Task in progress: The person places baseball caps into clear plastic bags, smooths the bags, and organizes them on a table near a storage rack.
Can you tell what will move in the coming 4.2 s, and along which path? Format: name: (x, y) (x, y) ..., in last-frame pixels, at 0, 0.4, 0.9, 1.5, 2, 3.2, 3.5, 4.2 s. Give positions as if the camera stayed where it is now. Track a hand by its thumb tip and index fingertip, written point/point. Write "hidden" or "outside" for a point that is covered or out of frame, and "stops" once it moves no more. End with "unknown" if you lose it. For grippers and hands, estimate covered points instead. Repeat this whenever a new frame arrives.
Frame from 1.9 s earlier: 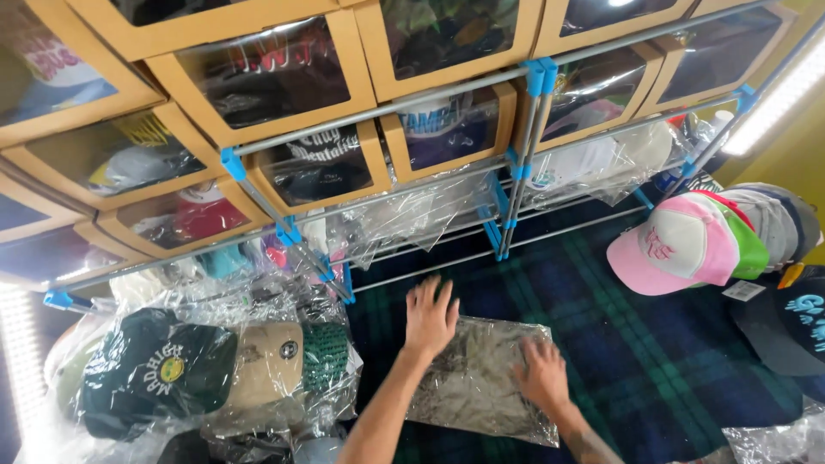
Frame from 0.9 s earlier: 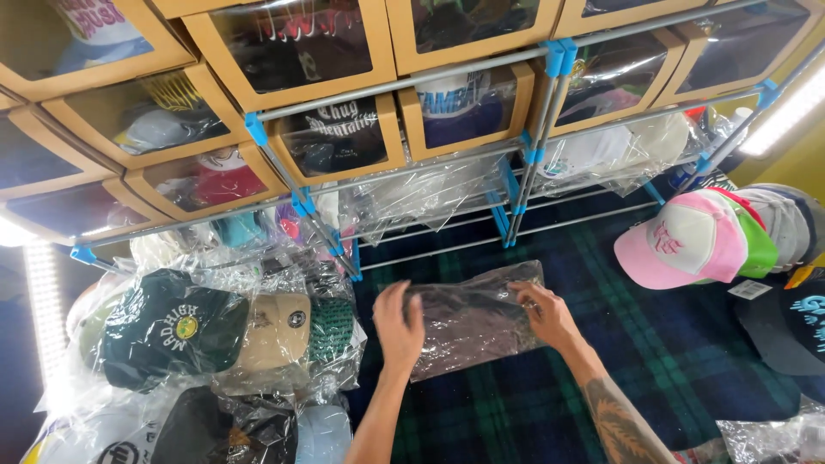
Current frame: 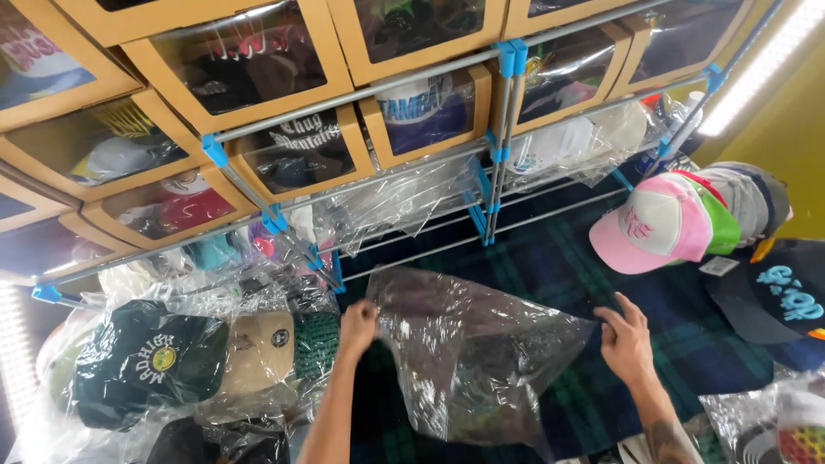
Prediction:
clear plastic bag: (474, 354) (462, 354) (437, 356) (443, 347) (456, 317) (456, 317) (456, 317) (429, 337)
black cap with blue GOOD lettering: (773, 291) (773, 291) (773, 291) (773, 291) (773, 291) (746, 290) (554, 308) (517, 321)
left hand: (375, 314)/(379, 312) (402, 436)/(399, 436) (469, 458)/outside (398, 411)/(374, 391) (556, 320)/(550, 289) (675, 319)/(680, 314) (481, 357)/(479, 356) (440, 426)/(437, 427)
right hand: (608, 325)/(596, 308) (507, 321)/(527, 296) (478, 338)/(482, 310) (499, 341)/(504, 321) (630, 303)/(647, 296) (712, 343)/(713, 327) (576, 350)/(569, 334) (547, 355)/(548, 349)

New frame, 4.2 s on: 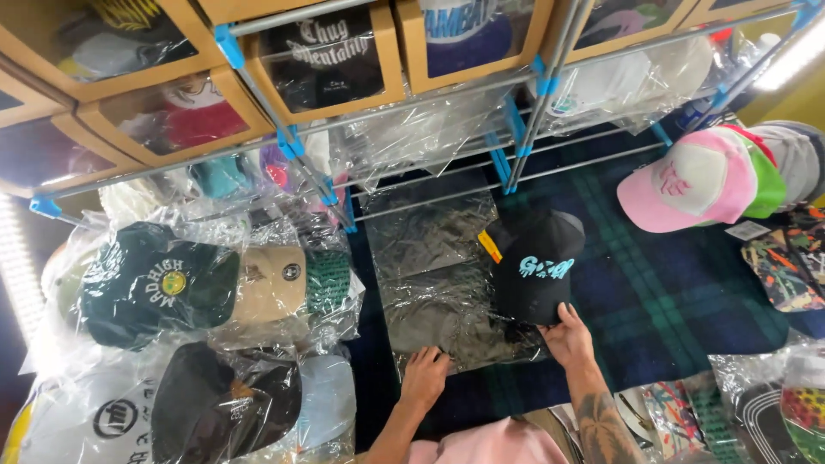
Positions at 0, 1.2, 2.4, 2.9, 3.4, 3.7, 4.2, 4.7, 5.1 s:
clear plastic bag: (441, 277) (430, 262) (491, 295) (453, 273) (423, 266) (472, 307) (504, 293) (457, 278) (465, 270)
black cap with blue GOOD lettering: (535, 266) (596, 265) stops
left hand: (447, 361)/(445, 362) (476, 341)/(488, 343) (467, 371)/(464, 338) (451, 327)/(448, 328) (468, 317)/(468, 322) (513, 322)/(525, 304) (444, 382)/(435, 350) (448, 372)/(441, 374) (483, 349)/(483, 355)
right hand: (560, 301)/(560, 296) (483, 302)/(487, 287) (456, 225)/(449, 209) (478, 230)/(482, 194) (547, 250)/(527, 247) (550, 293)/(542, 282) (491, 204)/(504, 164) (554, 309)/(564, 303) (496, 338)/(491, 343)

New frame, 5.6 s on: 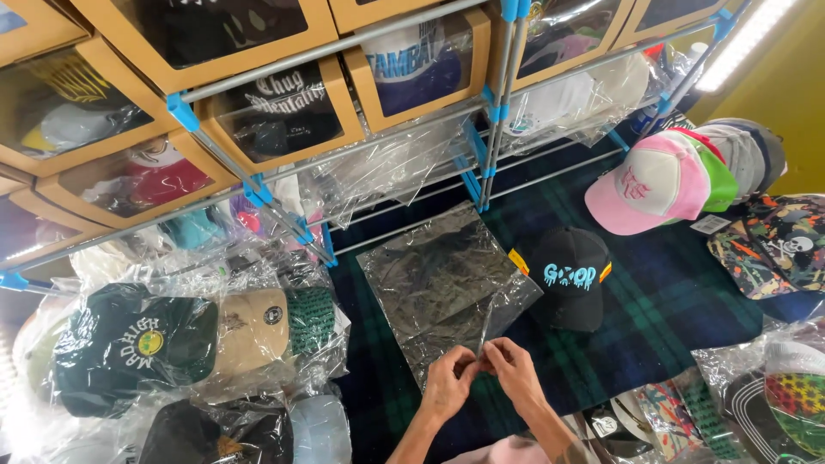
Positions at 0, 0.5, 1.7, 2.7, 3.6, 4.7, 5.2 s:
clear plastic bag: (445, 286) (446, 283) (432, 284) (430, 271) (417, 286) (478, 314) (484, 328)
black cap with blue GOOD lettering: (567, 276) (567, 276) (563, 274) (509, 312) (450, 304) (460, 276) (462, 282)
left hand: (478, 364)/(477, 366) (472, 367)/(473, 368) (420, 355)/(430, 322) (437, 365)/(466, 316) (532, 302)/(517, 256) (564, 375)/(558, 341) (442, 402)/(439, 398)
right hand: (485, 343)/(481, 356) (499, 336)/(490, 336) (573, 302)/(577, 315) (562, 364)/(559, 326) (506, 333)/(511, 329) (505, 297)/(493, 308) (486, 326)/(496, 302)

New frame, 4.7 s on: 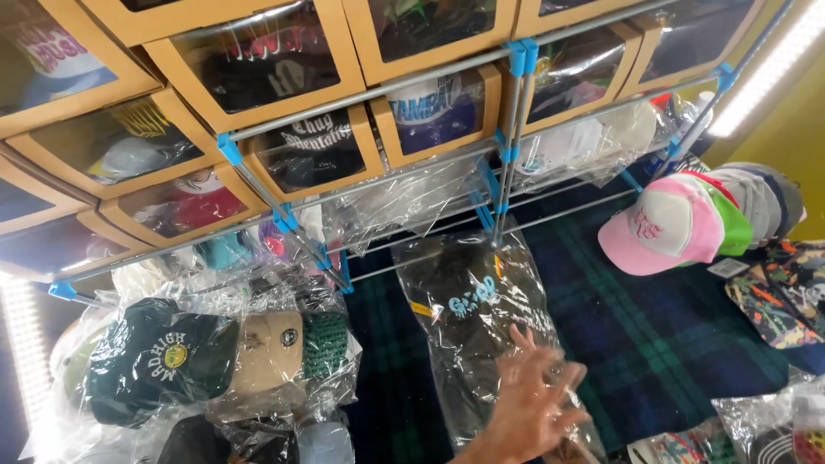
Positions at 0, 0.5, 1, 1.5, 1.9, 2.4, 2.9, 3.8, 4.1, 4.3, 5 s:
clear plastic bag: (487, 342) (494, 357) (498, 356) (485, 354) (489, 350) (482, 364) (453, 299) (455, 337) (455, 339) (456, 340) (460, 358)
black cap with blue GOOD lettering: (470, 303) (474, 310) (474, 311) (478, 323) (477, 318) (466, 318) (449, 280) (456, 334) (457, 338) (458, 339) (460, 358)
left hand: (569, 405)/(564, 370) (449, 430)/(446, 427) (479, 375)/(464, 345) (495, 411)/(467, 362) (438, 351)/(414, 347) (417, 346)/(394, 332) (391, 310)/(389, 302) (450, 357)/(424, 331) (449, 357)/(426, 331) (448, 356)/(425, 331) (417, 379)/(415, 369)
right hand: (514, 325)/(502, 336) (497, 356)/(507, 331) unknown

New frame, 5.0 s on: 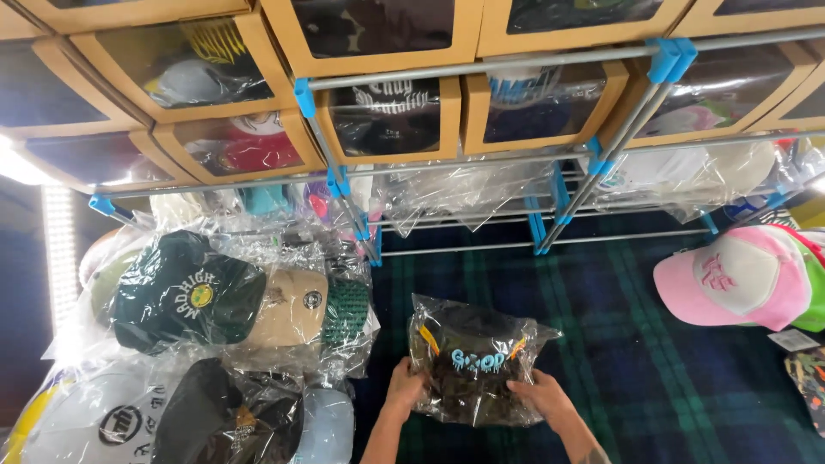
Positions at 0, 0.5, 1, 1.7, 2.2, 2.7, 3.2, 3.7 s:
clear plastic bag: (477, 361) (478, 375) (455, 345) (118, 436) (100, 443) (108, 434) (102, 434) (100, 424)
black cap with blue GOOD lettering: (477, 361) (479, 372) (458, 346) (109, 428) (89, 436) (100, 427) (95, 425) (94, 414)
left hand: (429, 372)/(428, 361) (437, 383)/(435, 366) (417, 371)/(411, 364) (147, 453)/outside outside (237, 433)/outside (216, 434)/(127, 433) (221, 426)/(109, 451)
right hand: (510, 379)/(513, 381) (516, 388)/(512, 379) (490, 351)/(490, 338) (139, 399)/(120, 355) (139, 390)/(132, 352) (127, 414)/(130, 361) (145, 412)/(145, 367) (156, 403)/(151, 359)

